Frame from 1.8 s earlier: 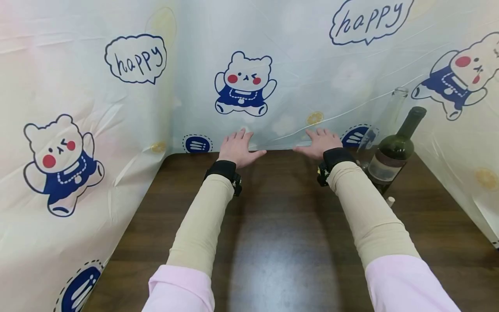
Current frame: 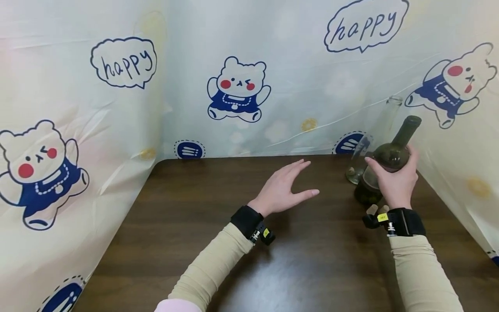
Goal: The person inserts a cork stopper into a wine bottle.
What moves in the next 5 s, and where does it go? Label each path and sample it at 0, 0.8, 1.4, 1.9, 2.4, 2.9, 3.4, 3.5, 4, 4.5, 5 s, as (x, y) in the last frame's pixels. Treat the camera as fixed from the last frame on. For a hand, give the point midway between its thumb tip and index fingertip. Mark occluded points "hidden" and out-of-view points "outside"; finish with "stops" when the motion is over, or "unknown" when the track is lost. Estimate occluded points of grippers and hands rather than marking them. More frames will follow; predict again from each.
dark green wine bottle: (386, 165) (350, 149) (283, 171) (275, 183) stops
beige cork stopper: (372, 210) (372, 210) (372, 210) (372, 210) (372, 210) hidden hidden hidden (340, 185) (303, 146) (279, 121)
left hand: (306, 176) (319, 174) (279, 177) (272, 189) stops
right hand: (382, 148) (341, 136) (276, 161) (266, 175) (269, 179) (339, 198) (365, 207) (363, 207) (334, 186) (296, 148) (273, 119)

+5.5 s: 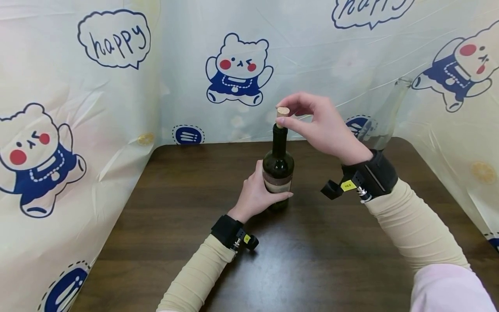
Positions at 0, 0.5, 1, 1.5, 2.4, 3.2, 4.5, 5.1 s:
dark green wine bottle: (278, 168) (278, 167) (278, 168) (279, 167) (279, 168) (278, 168) (168, 139) (167, 147)
beige cork stopper: (282, 115) (281, 118) (281, 119) (280, 120) (282, 120) (281, 119) (142, 87) (139, 99)
left hand: (274, 177) (275, 177) (274, 177) (275, 177) (274, 176) (274, 177) (167, 142) (165, 150)
right hand: (271, 114) (270, 119) (262, 123) (268, 125) (263, 124) (274, 183) (376, 132) (376, 121)

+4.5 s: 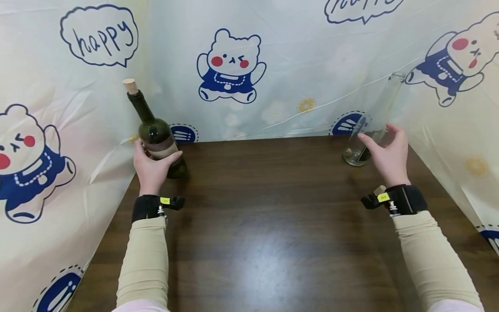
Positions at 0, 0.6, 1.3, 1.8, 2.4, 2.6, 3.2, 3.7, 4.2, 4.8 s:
clear glass bottle: (371, 127) (370, 126) (370, 126) (368, 126) (338, 129) (311, 139) (281, 164) (280, 175) stops
beige cork stopper: (130, 86) (128, 98) stops
left hand: (159, 142) (157, 150) (155, 150) (177, 142) (252, 157) (279, 165) (281, 171) (279, 182) stops
right hand: (370, 129) (369, 117) (364, 111) (361, 114) (328, 121) (301, 133) (266, 167) (268, 174) (272, 175) (365, 167)

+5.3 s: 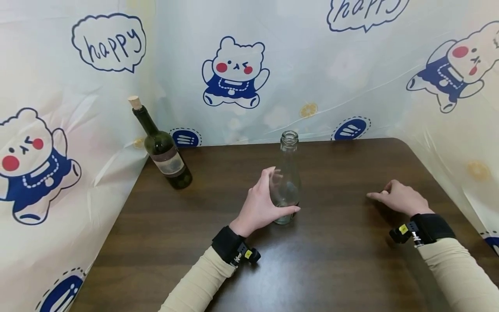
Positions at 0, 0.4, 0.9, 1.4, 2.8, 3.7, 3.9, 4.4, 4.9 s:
beige cork stopper: (383, 193) (384, 192) (363, 175) (325, 124) (289, 129) stops
right hand: (374, 193) (375, 192) (353, 167) (320, 112) (272, 134) (278, 138) (278, 138) (278, 157) (278, 189)

